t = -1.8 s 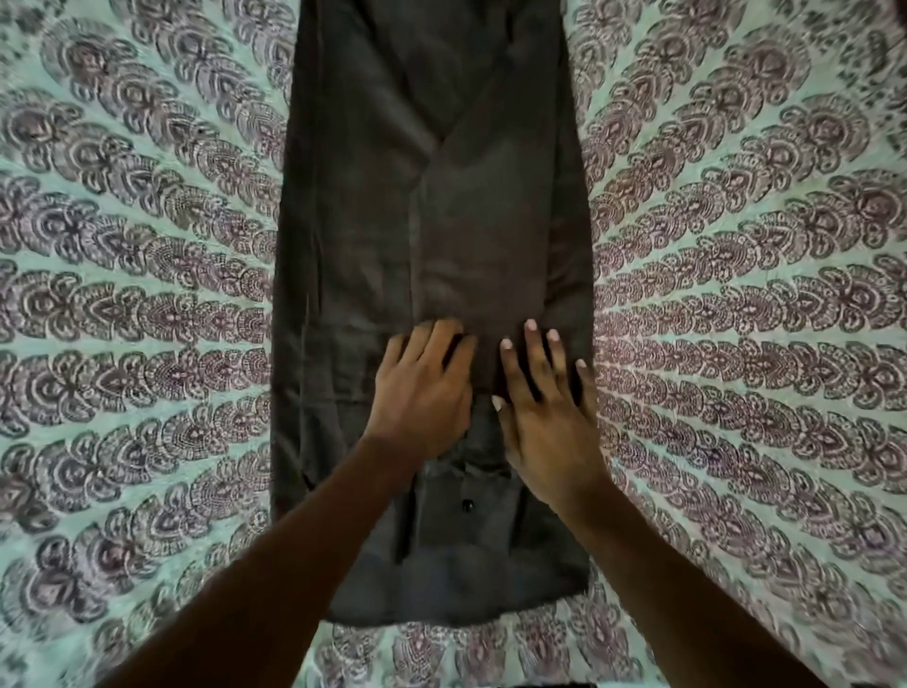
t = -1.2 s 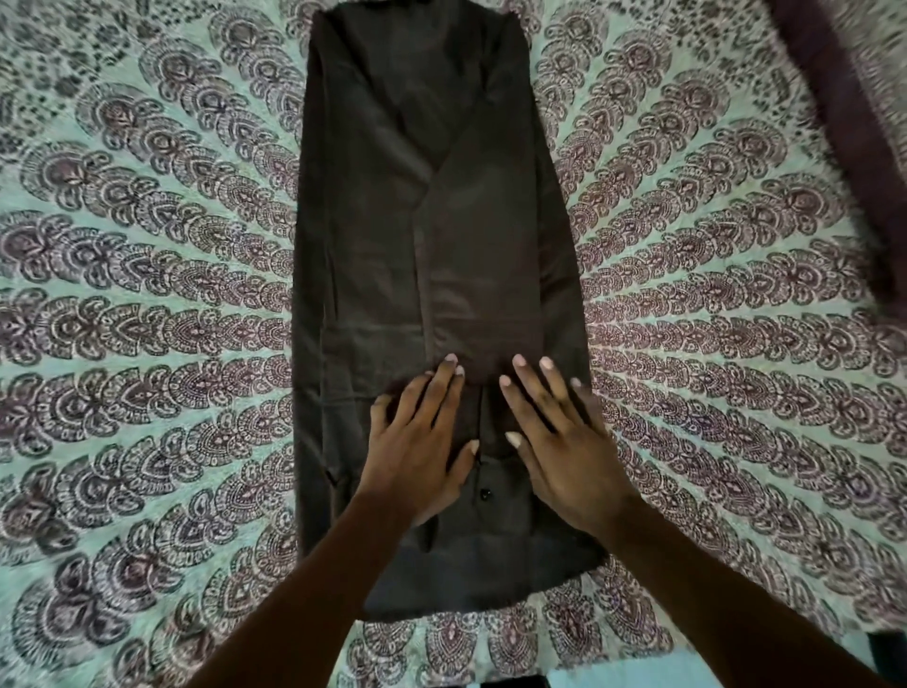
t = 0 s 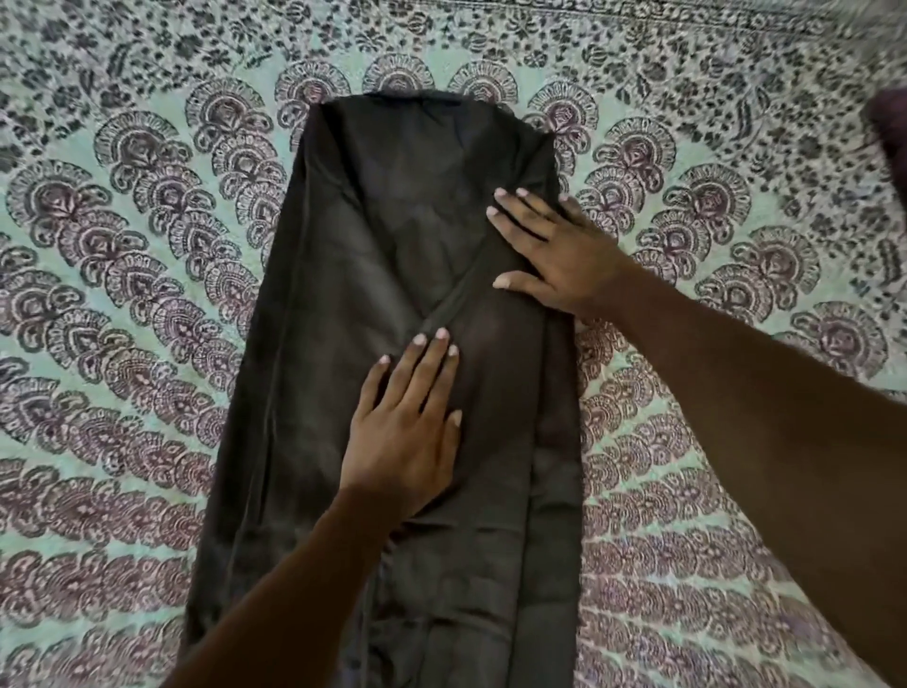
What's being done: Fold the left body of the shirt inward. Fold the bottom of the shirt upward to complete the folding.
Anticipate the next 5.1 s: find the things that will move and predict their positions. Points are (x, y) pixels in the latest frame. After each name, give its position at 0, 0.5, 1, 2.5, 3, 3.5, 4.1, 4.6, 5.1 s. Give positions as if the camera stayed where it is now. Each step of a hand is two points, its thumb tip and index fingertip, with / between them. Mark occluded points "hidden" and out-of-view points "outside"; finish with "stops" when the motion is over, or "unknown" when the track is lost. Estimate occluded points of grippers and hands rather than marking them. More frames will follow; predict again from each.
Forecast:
dark brown button-up shirt: (404, 411) (404, 411) (404, 411) (414, 449) (420, 362) (430, 339) (413, 347) (413, 347) (420, 350)
left hand: (451, 410)/(443, 348) (452, 410)/(442, 348) (437, 420)/(444, 367) outside (234, 492)/(253, 499) (242, 417)/(250, 438) (319, 464)/(307, 382) (369, 453)/(334, 366) (281, 597)/(281, 531)
right hand: (496, 273)/(497, 206) (475, 226)/(512, 158) (475, 367)/(504, 312) outside (550, 547)/(535, 539) (545, 427)/(543, 443) (516, 438)/(543, 395) (489, 429)/(528, 367) (509, 587)/(510, 524)

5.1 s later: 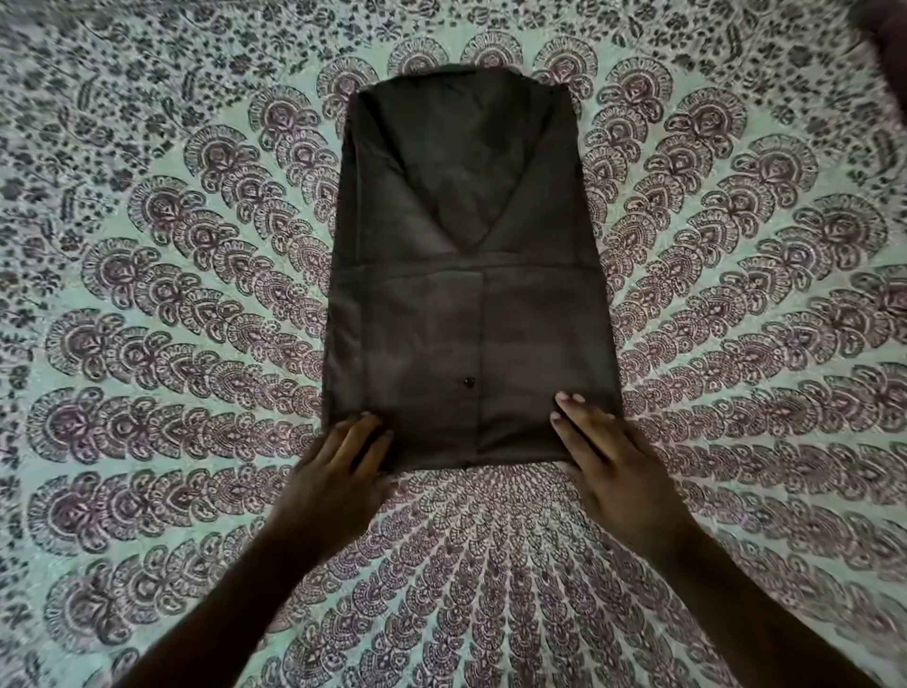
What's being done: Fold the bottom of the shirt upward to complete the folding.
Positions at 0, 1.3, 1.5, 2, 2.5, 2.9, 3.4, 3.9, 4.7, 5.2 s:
dark brown button-up shirt: (471, 281) (454, 157) (454, 157) (454, 157) (453, 150) (470, 113) (288, 221) outside outside outside
left hand: (390, 483)/(379, 441) (436, 160)/(419, 109) (436, 170)/(419, 115) (434, 171)/(418, 120) (378, 216)/(348, 230) (455, 212)/(457, 178) (189, 352)/(246, 339) outside outside outside
right hand: (566, 459)/(561, 414) (447, 148)/(457, 105) (513, 146)/(537, 103) (490, 176)/(519, 129) (391, 137)/(411, 171) (415, 139)/(442, 127) (274, 252)/(243, 166) (30, 533)/outside outside/(15, 534) outside/(4, 584)

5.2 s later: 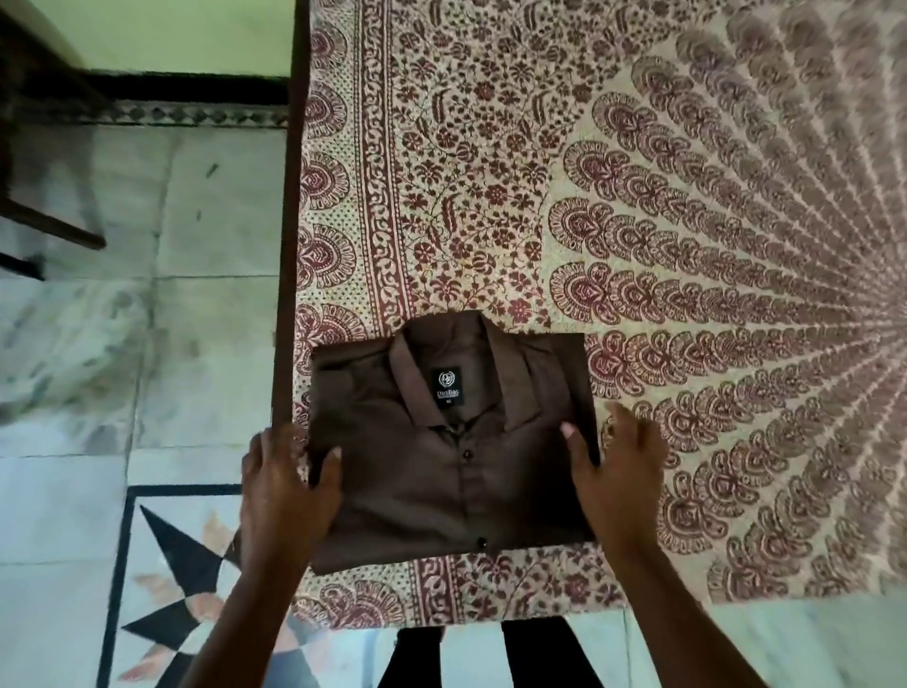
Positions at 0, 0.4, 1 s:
left hand: (338, 457)/(305, 439) (343, 394)/(343, 406) (413, 440)/(391, 381)
right hand: (568, 426)/(605, 411) (556, 370)/(567, 379) (496, 463)/(538, 413)

